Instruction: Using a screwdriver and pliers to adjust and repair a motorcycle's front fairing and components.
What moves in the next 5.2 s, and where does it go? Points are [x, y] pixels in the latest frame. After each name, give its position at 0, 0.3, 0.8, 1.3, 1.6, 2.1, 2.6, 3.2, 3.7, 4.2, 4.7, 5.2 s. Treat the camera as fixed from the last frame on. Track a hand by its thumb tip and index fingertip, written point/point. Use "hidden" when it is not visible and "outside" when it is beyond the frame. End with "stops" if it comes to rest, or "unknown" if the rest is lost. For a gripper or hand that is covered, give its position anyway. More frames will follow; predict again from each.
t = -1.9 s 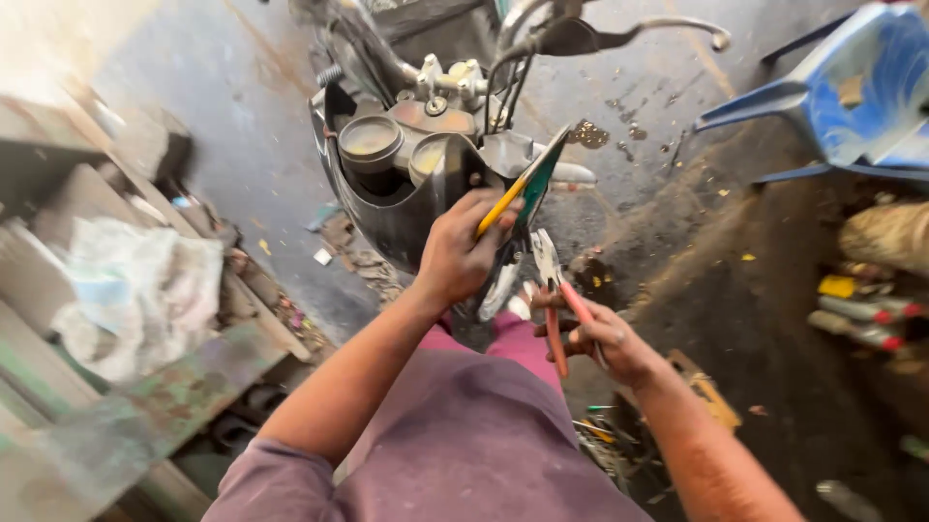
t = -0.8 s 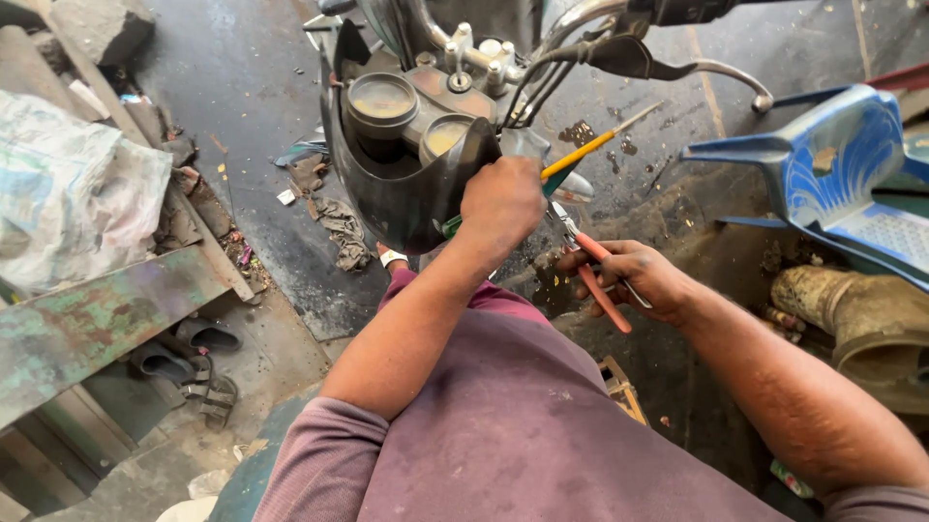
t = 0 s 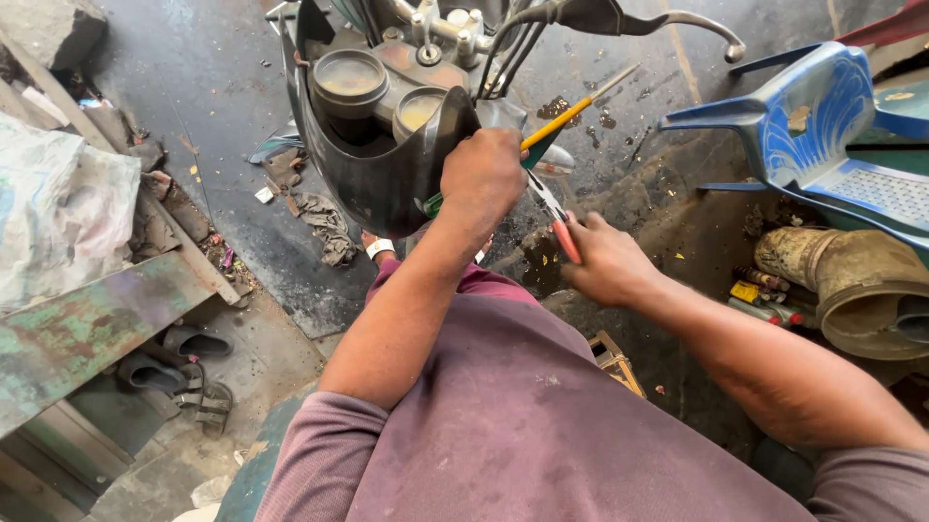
right hand: [569, 268]/[560, 233] [582, 258]/[583, 213] [581, 240]/[545, 228] [583, 250]/[551, 240] [567, 265]/[556, 247] [568, 260]/[551, 253] [573, 270]/[549, 259] [575, 268]/[547, 245] [563, 282]/[546, 254] [580, 250]/[541, 237] [568, 265]/[552, 244] [576, 275]/[579, 219]

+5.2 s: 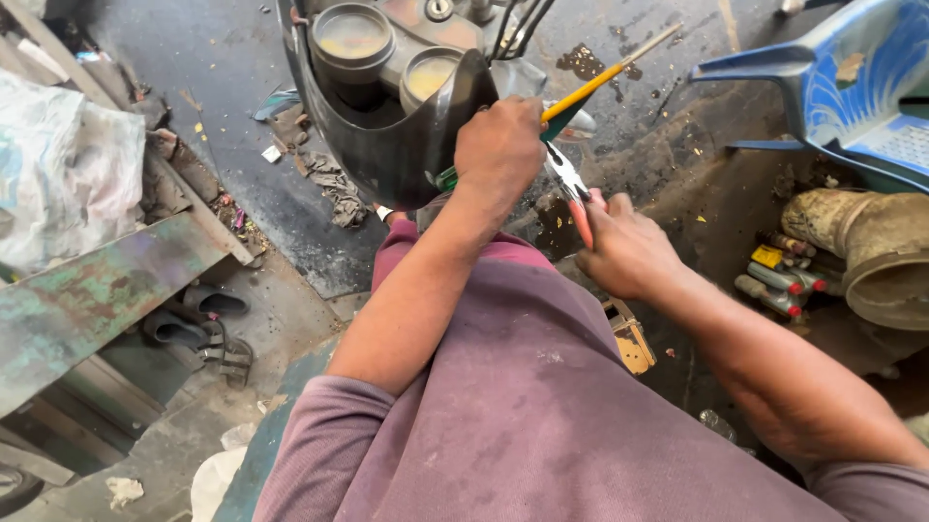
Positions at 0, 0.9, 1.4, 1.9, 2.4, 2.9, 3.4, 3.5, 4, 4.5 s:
yellow-handled screwdriver: [605, 77] [562, 147] [535, 150] [565, 130] [545, 141] [537, 148] [563, 138] [565, 134] [537, 142] [547, 136]
red-handled pliers: [578, 203] [594, 215] [596, 231] [595, 223] [592, 225] [594, 231] [591, 223] [598, 223] stops
green-handled screwdriver: [447, 180] [567, 278] [580, 265] [561, 265] [580, 251] [572, 259] [564, 266] [567, 272] [582, 251] [582, 258]
left hand: [540, 125]/[535, 125] [598, 184]/[590, 197] [597, 187]/[592, 187] [595, 164]/[593, 188] [598, 169]/[597, 181] [598, 172]/[589, 188] [595, 173]/[589, 181] [604, 170]/[597, 182] [596, 178]/[592, 179] [605, 167]/[597, 182]
right hand: [591, 253]/[598, 192] [590, 253]/[594, 236] [614, 255]/[603, 208] [598, 271]/[615, 189] [586, 274]/[613, 194] [608, 261]/[616, 207] [602, 277]/[615, 198] [615, 269]/[628, 194] [617, 263]/[641, 190] [605, 275]/[646, 189]

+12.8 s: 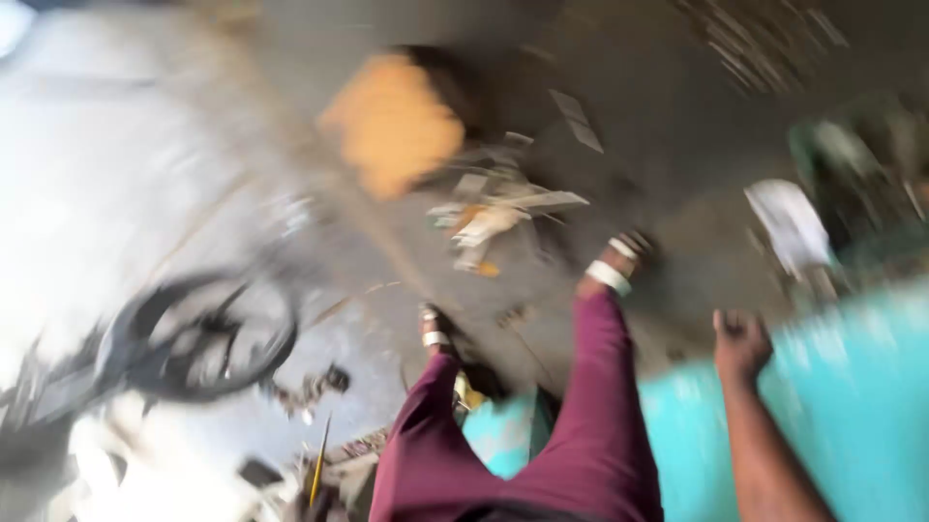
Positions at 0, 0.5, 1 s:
yellow-handled screwdriver: [318, 467] [114, 495] outside
small orange-handled screwdriver: hidden [194, 430] outside
left hand: [321, 506]/[316, 480] [129, 512]/[151, 508] outside
right hand: [716, 312]/[729, 321] [202, 441]/[197, 432] [1, 408]/outside

